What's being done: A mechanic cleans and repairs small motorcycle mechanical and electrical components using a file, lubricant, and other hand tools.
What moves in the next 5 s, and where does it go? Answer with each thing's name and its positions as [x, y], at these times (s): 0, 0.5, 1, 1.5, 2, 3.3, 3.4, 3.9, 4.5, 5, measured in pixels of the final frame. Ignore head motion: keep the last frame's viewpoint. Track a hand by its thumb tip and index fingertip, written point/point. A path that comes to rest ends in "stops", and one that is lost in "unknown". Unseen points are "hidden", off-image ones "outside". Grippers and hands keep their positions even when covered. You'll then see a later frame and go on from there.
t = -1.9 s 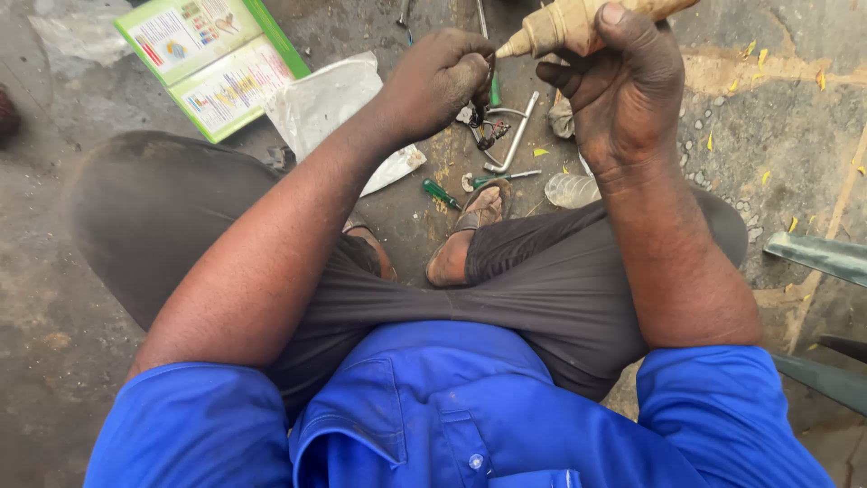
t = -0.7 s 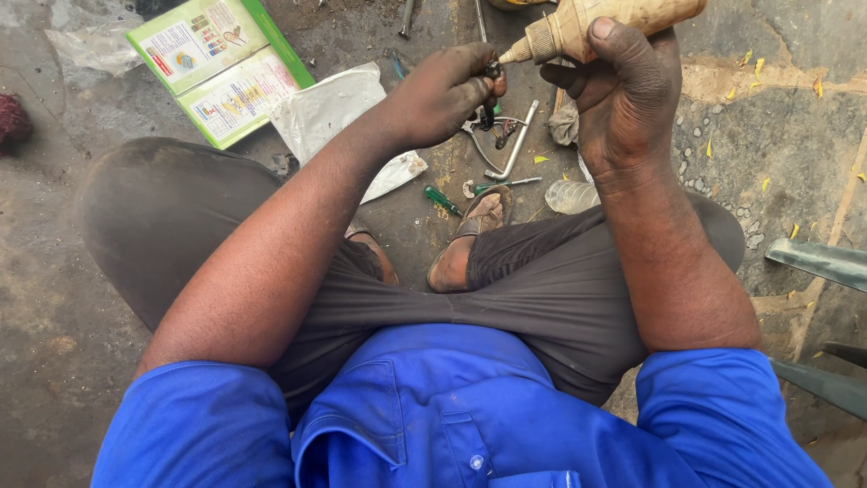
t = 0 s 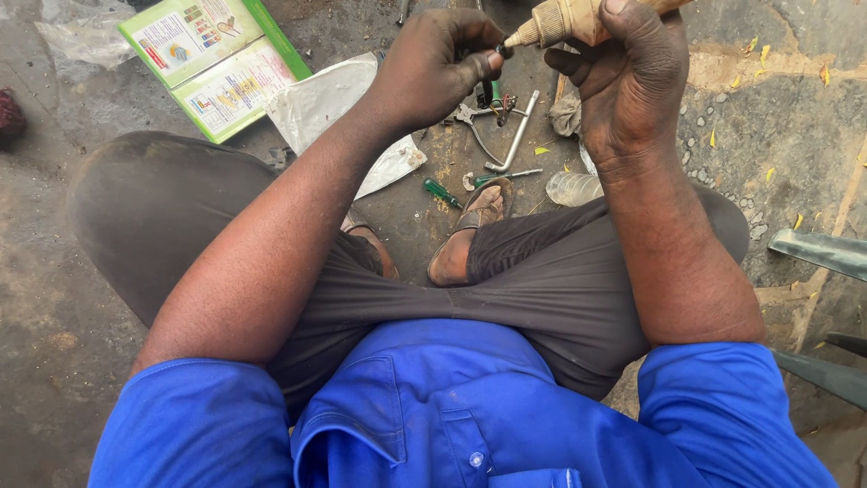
beige squeeze bottle with nozzle: [596, 14] [597, 13] [601, 6] outside outside outside outside outside stops
small black switch with wiring harness: [493, 70] [493, 73] [494, 68] [504, 47] [499, 59] [494, 52] [496, 55] [493, 61] stops
left hand: [497, 57]/[500, 48] [498, 66]/[501, 37] [499, 64]/[502, 31] [504, 48]/[498, 33] [496, 57]/[488, 45] [496, 52]/[485, 39] [497, 53]/[485, 41] [495, 56]/[504, 28] stops

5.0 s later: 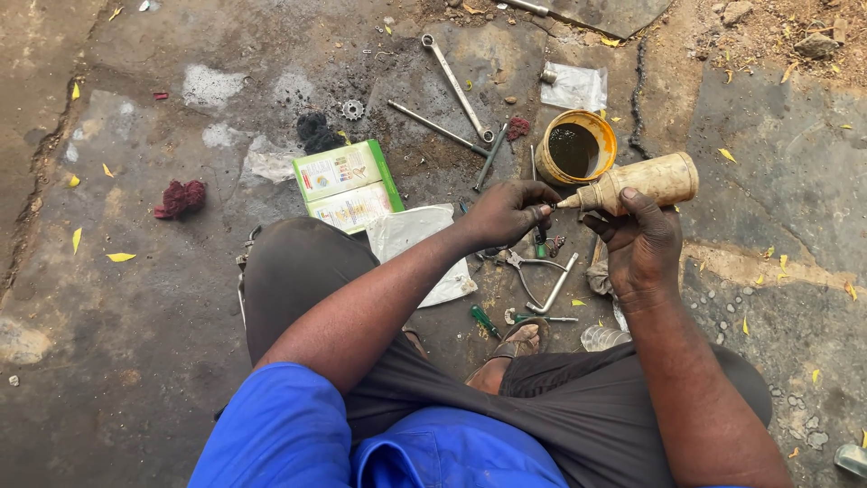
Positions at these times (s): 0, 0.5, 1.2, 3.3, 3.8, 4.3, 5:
beige squeeze bottle with nozzle: [641, 184] [638, 186] [639, 187] [519, 250] stops
small black switch with wiring harness: [545, 224] [546, 223] [546, 226] hidden hidden [430, 215] [488, 229]
flat metal file: hidden hidden hidden hidden outside outside [735, 420]

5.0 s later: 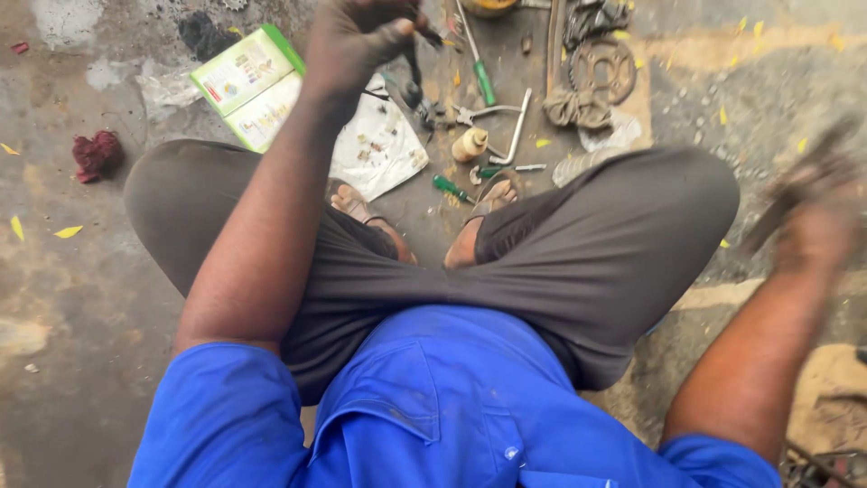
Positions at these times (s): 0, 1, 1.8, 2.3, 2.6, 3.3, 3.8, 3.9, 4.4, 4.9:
small black switch with wiring harness: [412, 65] [439, 24] [447, 20] [436, 23] [444, 28] [444, 29] [445, 32] [445, 15] stops
flat metal file: [797, 187] outside outside outside outside outside outside outside outside outside
left hand: [411, 25]/[413, 9] outside outside outside outside outside outside stops
right hand: [797, 175]/[812, 155] outside outside outside outside outside outside outside outside outside

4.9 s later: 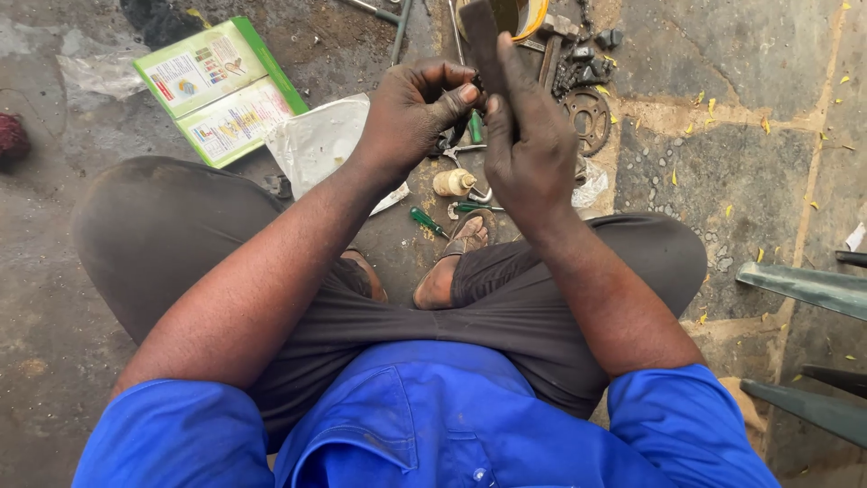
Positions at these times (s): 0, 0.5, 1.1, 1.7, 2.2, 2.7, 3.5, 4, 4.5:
flat metal file: [490, 65] [495, 58] [482, 59] [481, 65] [482, 69] [483, 65] [475, 58] stops
left hand: [472, 93]/[480, 89] [471, 90]/[476, 89] [472, 91]/[476, 86] [472, 88]/[473, 77] [468, 83]/[471, 71] [464, 77]/[465, 65] stops

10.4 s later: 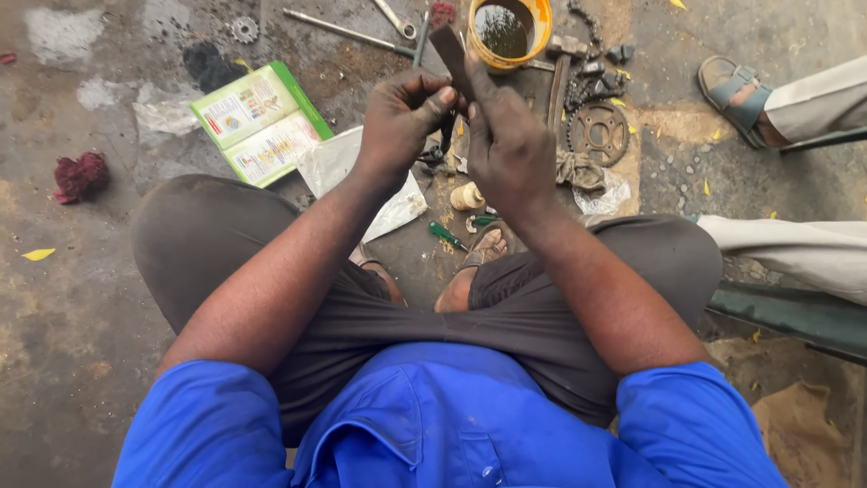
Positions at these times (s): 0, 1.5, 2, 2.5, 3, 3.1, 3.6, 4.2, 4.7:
small black switch with wiring harness: [447, 129] [448, 131] [451, 140] [444, 126] [450, 130] [452, 135] [452, 140] [452, 142] [459, 157]
flat metal file: [458, 70] [458, 77] [470, 76] [462, 76] [593, 104] [597, 100] [686, 114] [531, 170] [526, 189]
left hand: [451, 91]/[454, 94] [454, 94]/[456, 101] [461, 103]/[462, 108] [447, 88]/[446, 88] [448, 100]/[453, 95] [453, 105]/[457, 100] [456, 110]/[460, 106] [453, 110]/[459, 106] [466, 124]/[471, 123]
right hand: [470, 110]/[471, 55] [474, 117]/[475, 61] [480, 109]/[481, 54] [481, 114]/[477, 60] [592, 97]/[624, 22] [588, 97]/[628, 20] [638, 84]/[632, 56] [502, 148]/[498, 117] [473, 165]/[480, 150]

